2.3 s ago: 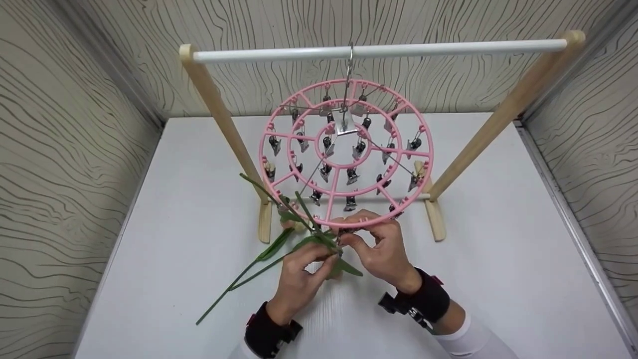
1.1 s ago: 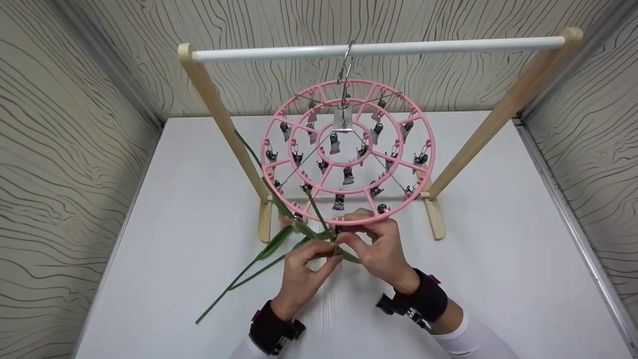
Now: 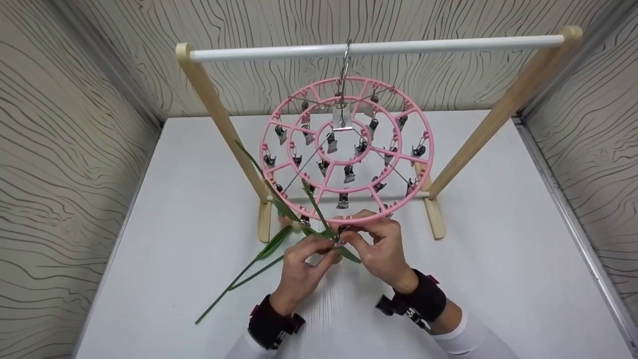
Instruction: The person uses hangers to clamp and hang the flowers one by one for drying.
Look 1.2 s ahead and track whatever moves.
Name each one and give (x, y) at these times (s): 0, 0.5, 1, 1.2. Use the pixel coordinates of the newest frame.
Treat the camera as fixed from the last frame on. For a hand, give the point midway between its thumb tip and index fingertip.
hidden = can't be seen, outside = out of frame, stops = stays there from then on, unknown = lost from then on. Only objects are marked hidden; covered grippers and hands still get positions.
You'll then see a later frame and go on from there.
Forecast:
pink tulip with green stem: (328, 231) (327, 230) (320, 233) (313, 232)
left hand: (346, 257) (346, 257) (337, 257) (332, 256)
right hand: (346, 237) (344, 238) (347, 244) (351, 251)

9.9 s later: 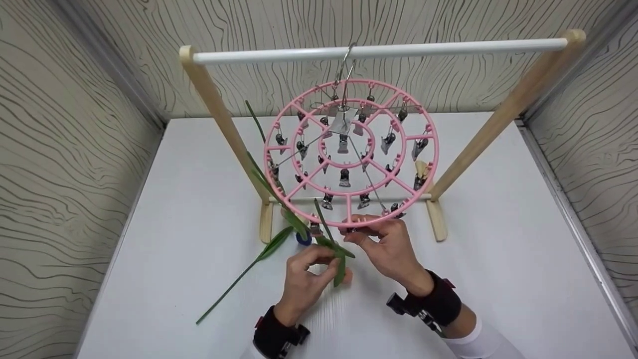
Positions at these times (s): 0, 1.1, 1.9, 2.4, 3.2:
pink tulip with green stem: (334, 244) (339, 242) (339, 241) (339, 242) (319, 240)
left hand: (346, 267) (353, 262) (352, 262) (351, 262) (334, 259)
right hand: (351, 240) (350, 242) (348, 243) (352, 243) (371, 262)

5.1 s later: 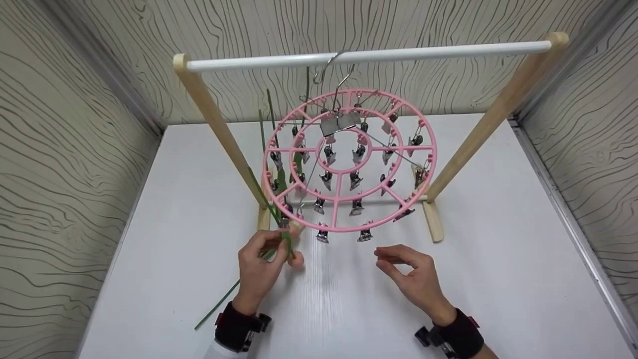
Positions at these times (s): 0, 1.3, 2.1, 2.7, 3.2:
cream tulip with green stem: (238, 283) (238, 283) (258, 268) (242, 274) (261, 280)
left hand: (295, 247) (280, 254) (279, 265) (261, 274) (280, 282)

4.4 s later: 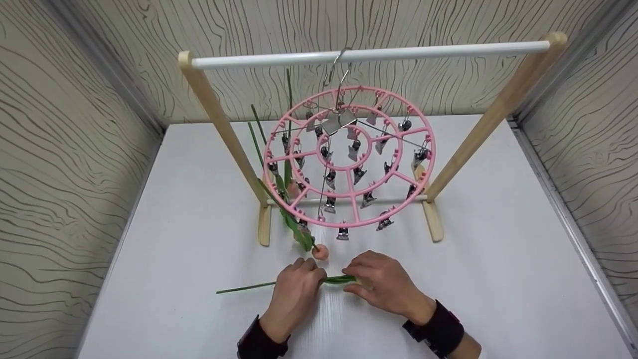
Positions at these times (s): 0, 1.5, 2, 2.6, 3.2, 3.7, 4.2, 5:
cream tulip with green stem: (304, 281) (324, 265) (325, 262) (320, 257) (319, 257) (321, 250) (328, 248) (335, 248)
left hand: (328, 287) (347, 291) (343, 277) (350, 280) (346, 276) (342, 272) (345, 269) (348, 267)
right hand: (351, 290) (370, 282) (367, 284) (356, 289) (371, 267) (369, 240) (357, 238) (355, 244)

